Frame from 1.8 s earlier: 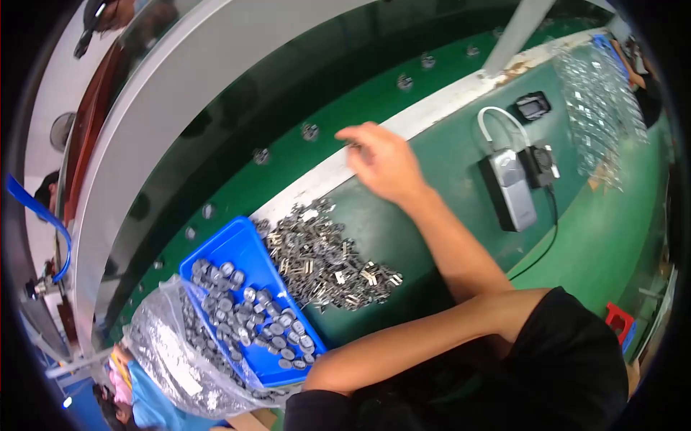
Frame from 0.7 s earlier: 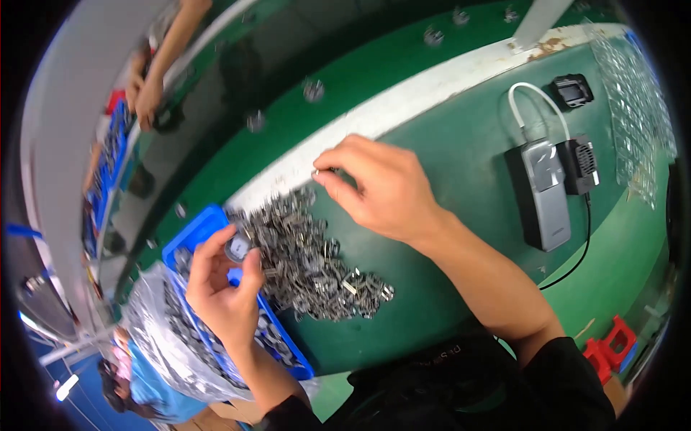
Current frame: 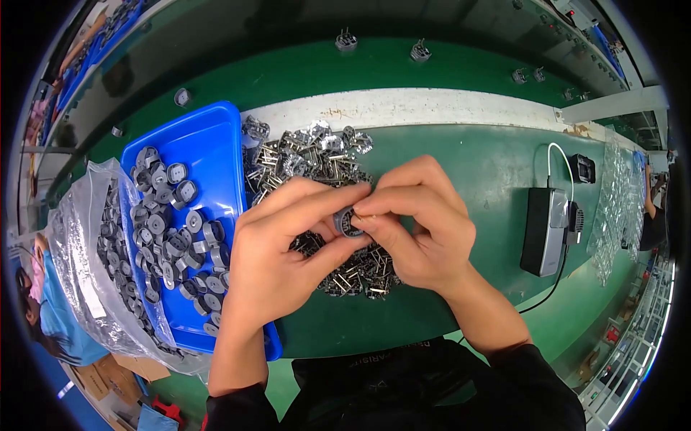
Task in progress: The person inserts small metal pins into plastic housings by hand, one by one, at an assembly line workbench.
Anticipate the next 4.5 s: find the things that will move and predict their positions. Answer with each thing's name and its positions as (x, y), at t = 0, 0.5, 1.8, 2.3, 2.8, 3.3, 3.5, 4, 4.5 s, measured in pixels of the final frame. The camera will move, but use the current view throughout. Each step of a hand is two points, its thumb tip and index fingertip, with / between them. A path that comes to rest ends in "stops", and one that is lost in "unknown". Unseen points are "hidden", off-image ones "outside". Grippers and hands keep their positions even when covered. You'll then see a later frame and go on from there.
grey plastic housing: (348, 222) (300, 185) (357, 30) stops
grey plastic housing: (182, 97) (182, 97) (219, 83) (340, 161) (368, 198) (333, 129) (252, 60) stops
metal pin insert: (355, 219) (306, 186) hidden hidden hidden hidden hidden hidden hidden
metal pin insert: hidden hidden hidden (371, 168) (358, 193) (308, 133) (244, 70) hidden hidden
left hand: (343, 244)/(352, 190) (296, 195)/(297, 153) (218, 90)/(213, 68) (315, 190)/(313, 136) (357, 214)/(356, 170) (295, 136)/(295, 114) (230, 71)/(226, 64) (195, 79)/(190, 69) (189, 261)/(180, 248)
right hand: (357, 216)/(356, 202) (401, 162)/(388, 141) (361, 180)/(364, 181) (370, 180)/(378, 164) (369, 187)/(370, 181) (386, 154)/(377, 124) (364, 147)/(356, 124) (360, 158)/(358, 153) (396, 164)/(399, 156)

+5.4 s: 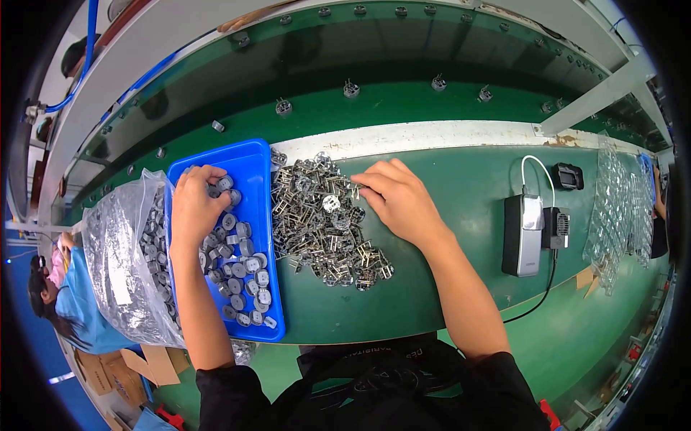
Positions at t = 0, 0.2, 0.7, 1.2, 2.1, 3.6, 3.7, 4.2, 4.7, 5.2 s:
grey plastic housing: (225, 184) (217, 184) (290, 188) (331, 211) (290, 170) (357, 88) stops
grey plastic housing: (213, 191) (205, 190) (264, 199) (309, 217) (273, 172) (292, 140) (305, 172) (347, 208) (345, 208) (273, 105)
metal pin insert: (357, 189) (366, 198) (369, 199) (356, 214) (308, 168) hidden hidden hidden hidden hidden
metal pin insert: hidden hidden hidden hidden hidden (357, 197) (357, 199) (360, 207) (342, 206) hidden
left hand: (222, 197)/(218, 176) (222, 197)/(213, 180) (297, 208)/(297, 167) (338, 235)/(336, 201) (301, 173)/(301, 157) (302, 152)/(297, 129) (302, 179)/(307, 157) (328, 209)/(341, 189) (339, 215)/(344, 190) (269, 101)/(269, 100)
right hand: (366, 195)/(359, 176) (372, 199)/(362, 186) (376, 198)/(367, 188) (360, 218)/(359, 208) (376, 193)/(364, 177) (373, 209)/(369, 201) (372, 207)/(368, 198) (365, 212)/(367, 200) (356, 213)/(351, 199) (356, 215)/(353, 202)

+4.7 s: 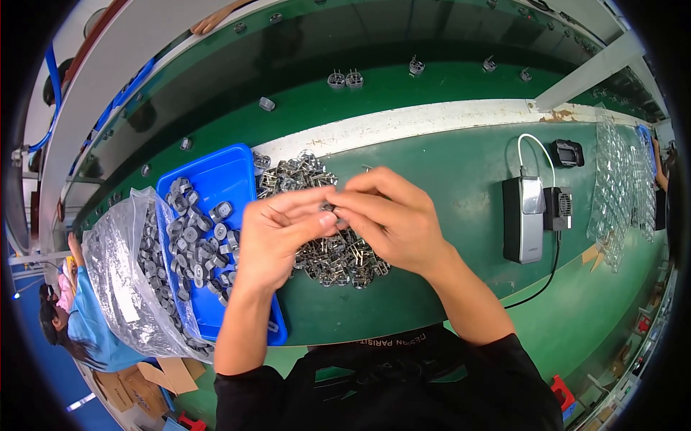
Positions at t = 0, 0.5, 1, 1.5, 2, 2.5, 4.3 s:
grey plastic housing: (329, 210) (255, 104) (287, 91) (357, 71) stops
grey plastic housing: (267, 103) (267, 103) (292, 93) (370, 192) (356, 197) (335, 164) (325, 82)
grey plastic housing: (186, 143) (186, 143) (186, 143) (186, 143) (186, 143) (186, 143) (346, 210)
metal pin insert: hidden (342, 202) (368, 159) (350, 189) (348, 199) (322, 168) hidden
left hand: (327, 214)/(331, 187) (251, 101)/(251, 99) (279, 100)/(277, 92) (313, 198)/(328, 171) (335, 213)/(337, 184) (310, 174)/(309, 156) (323, 231)/(316, 196)
right hand: (345, 211)/(338, 198) (349, 209)/(344, 197) (373, 169)/(364, 157) (357, 198)/(361, 184) (360, 200)/(360, 190) (389, 169)/(377, 151) (343, 208)/(341, 197)

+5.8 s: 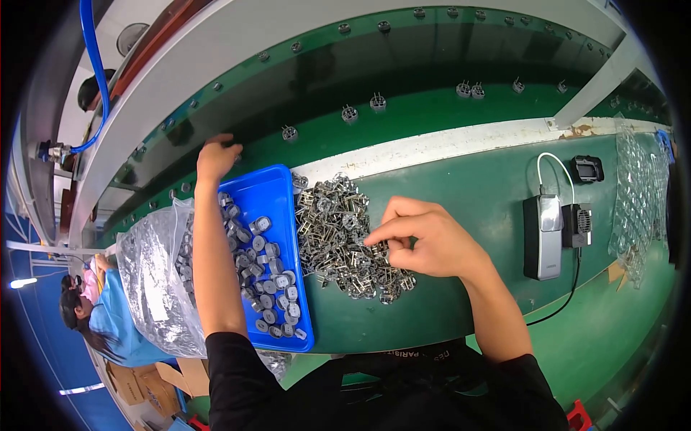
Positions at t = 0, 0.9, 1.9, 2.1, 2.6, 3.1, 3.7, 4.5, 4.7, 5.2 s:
grey plastic housing: hidden (356, 222) (284, 138) (277, 141) (300, 136) stops
grey plastic housing: hidden hidden hidden hidden (261, 227) (294, 222) (368, 243) (396, 230) (409, 203) (315, 127)
grey plastic housing: hidden hidden hidden hidden (257, 227) (289, 218) (352, 241) (359, 243) (348, 235) (327, 208)
metal pin insert: (380, 248) (373, 223) (287, 130) hidden hidden hidden hidden hidden hidden hidden
metal pin insert: hidden hidden (384, 245) (380, 247) (387, 234) (372, 229) (365, 236) (377, 228) (392, 201) hidden
left hand: (239, 145)/(231, 134) (364, 243)/(360, 207) (287, 135)/(283, 128) (278, 136)/(274, 130) (265, 230)/(256, 214) (292, 230)/(287, 205) (367, 250)/(358, 227) (375, 248)/(364, 231) (364, 239)/(353, 219) (342, 222)/(338, 192)
right hand: (393, 254)/(372, 243) (379, 227)/(375, 216) (385, 250)/(383, 235) (386, 254)/(382, 243) (402, 239)/(396, 233) (381, 231)/(383, 225) (371, 235)/(371, 228) (378, 235)/(372, 217) (389, 207)/(388, 191) (297, 140)/(299, 130)

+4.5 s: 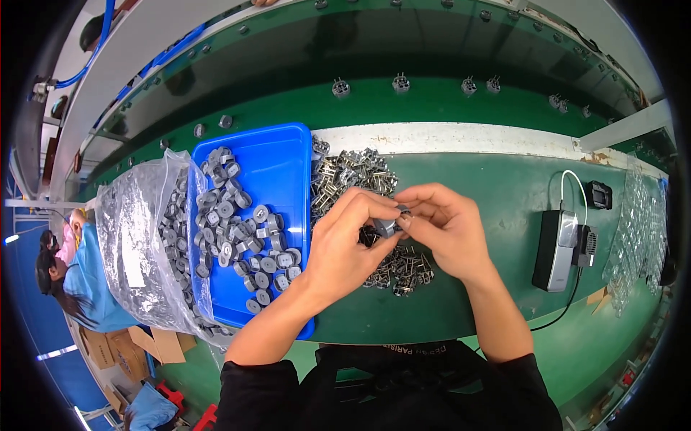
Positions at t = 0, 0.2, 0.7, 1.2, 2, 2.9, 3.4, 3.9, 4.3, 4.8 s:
grey plastic housing: (402, 213) (417, 187) (327, 92) (336, 91) stops
grey plastic housing: (384, 226) (373, 216) (363, 179) (325, 163) (355, 197) (385, 215) (314, 74) (374, 67) stops
grey plastic housing: (226, 122) (226, 122) (226, 122) (226, 122) (226, 122) (226, 122) (256, 113) (287, 105) (310, 101) (391, 204)
metal pin insert: (404, 212) (420, 185) hidden hidden hidden hidden hidden hidden hidden hidden
metal pin insert: hidden hidden hidden hidden (414, 187) (386, 211) (307, 75) hidden hidden hidden
metal pin insert: hidden hidden hidden hidden hidden hidden hidden (406, 180) (404, 183) (407, 198)
left hand: (397, 233)/(392, 214) (384, 222)/(379, 198) (370, 200)/(371, 164) (337, 173)/(330, 141) (340, 188)/(355, 158) (379, 226)/(378, 193) (301, 74)/(295, 72) (280, 103)/(276, 99) (301, 113)/(295, 102) (372, 219)/(369, 180)
right hand: (403, 220)/(399, 199) (416, 190)/(417, 173) (316, 100)/(319, 90) (377, 116)/(369, 108) (418, 185)/(420, 178) (396, 213)/(393, 200) (400, 187)/(393, 168) (416, 184)/(409, 160) (407, 191)/(407, 184) (410, 201)/(399, 185)

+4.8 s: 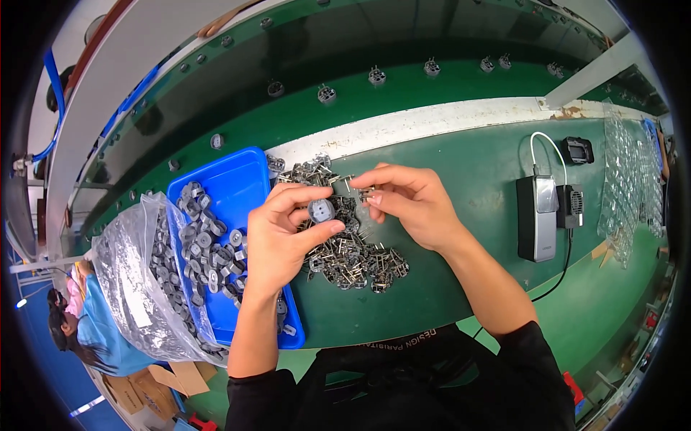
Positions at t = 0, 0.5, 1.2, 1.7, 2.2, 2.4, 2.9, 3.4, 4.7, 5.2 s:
grey plastic housing: (321, 211) (326, 229) (334, 228) (280, 107) (316, 97) stops
grey plastic housing: (217, 141) (217, 141) (217, 141) (236, 131) (247, 125) (254, 124) (271, 120) (319, 135) (350, 203) (345, 213)
metal pin insert: (365, 196) (346, 220) (342, 226) (280, 104) hidden hidden hidden hidden hidden hidden
metal pin insert: hidden hidden hidden hidden hidden hidden hidden (338, 202) (354, 187) (350, 210)
left hand: (336, 222)/(324, 186) (357, 231)/(322, 219) (352, 237)/(336, 218) (279, 107)/(270, 103) (244, 130)/(237, 113) (253, 132)/(247, 115) (267, 124)/(271, 109) (302, 126)/(293, 108) (353, 223)/(348, 177) (361, 222)/(342, 199)
right hand: (368, 198)/(354, 184) (348, 226)/(348, 217) (352, 225)/(347, 218) (374, 184)/(371, 168) (369, 190)/(367, 185) (369, 190)/(367, 186) (367, 189)/(366, 185) (354, 200)/(353, 195) (363, 192)/(360, 180) (358, 206)/(359, 201)

